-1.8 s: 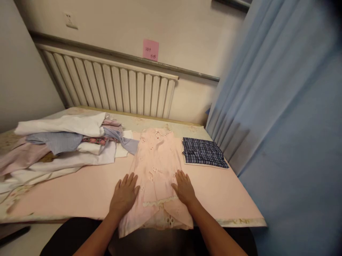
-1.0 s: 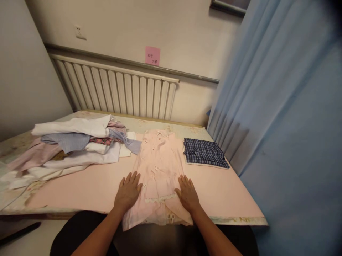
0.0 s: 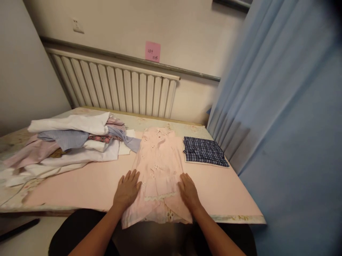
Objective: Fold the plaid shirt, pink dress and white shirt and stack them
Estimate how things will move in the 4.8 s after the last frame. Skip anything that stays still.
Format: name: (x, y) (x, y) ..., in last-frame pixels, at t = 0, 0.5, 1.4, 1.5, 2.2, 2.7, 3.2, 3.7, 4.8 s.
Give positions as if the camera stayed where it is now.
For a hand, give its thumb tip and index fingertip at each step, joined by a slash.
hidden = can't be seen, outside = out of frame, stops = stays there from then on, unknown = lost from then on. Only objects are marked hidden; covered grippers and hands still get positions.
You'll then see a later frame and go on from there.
right hand: (179, 183)/(179, 176) (161, 199)/(160, 186) (164, 193)/(160, 188) (168, 187)/(163, 185) (179, 156)/(179, 151) (151, 200)/(150, 188) (156, 190)/(152, 188) (164, 176)/(164, 178) (167, 174)/(169, 178)

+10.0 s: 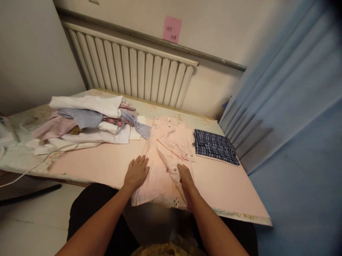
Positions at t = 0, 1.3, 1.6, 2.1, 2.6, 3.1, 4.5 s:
right hand: (178, 165)/(178, 169) (162, 173)/(161, 163) (168, 167)/(166, 162) (193, 155)/(195, 156) (191, 152)/(192, 154) (174, 161)/(172, 163) (173, 179)/(167, 176)

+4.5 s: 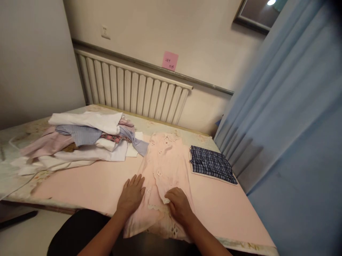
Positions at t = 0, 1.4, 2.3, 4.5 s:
left hand: (143, 187)/(144, 178) (143, 187)/(145, 178) (148, 196)/(150, 194) unknown
right hand: (172, 202)/(165, 199) (173, 204)/(171, 190) (191, 217)/(188, 204) (187, 193)/(184, 184)

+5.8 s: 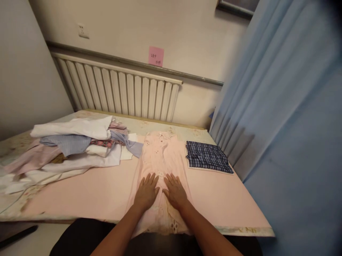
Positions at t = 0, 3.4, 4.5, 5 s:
pink dress: (161, 179) (162, 170) stops
left hand: (157, 188)/(159, 177) (151, 170)/(153, 170) (142, 194)/(142, 184) (136, 202)/(139, 193)
right hand: (164, 190)/(164, 179) (176, 171)/(175, 169) (179, 186)/(179, 177) (180, 203)/(178, 190)

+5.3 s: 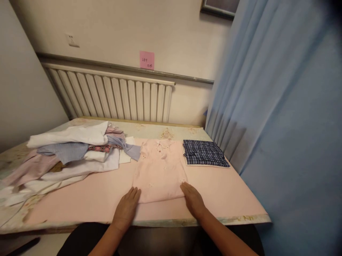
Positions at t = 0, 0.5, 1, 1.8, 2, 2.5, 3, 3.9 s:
left hand: (131, 200)/(140, 191) (125, 219)/(139, 204) (161, 195)/(164, 185) (159, 195)/(160, 184) (158, 195)/(160, 184) (153, 187)/(150, 178) (144, 176)/(142, 169) (140, 164)/(140, 167)
right hand: (189, 194)/(180, 186) (196, 212)/(185, 202) (166, 200)/(163, 188) (172, 186)/(171, 177) (169, 183)/(169, 174) (173, 181)/(174, 173) stops

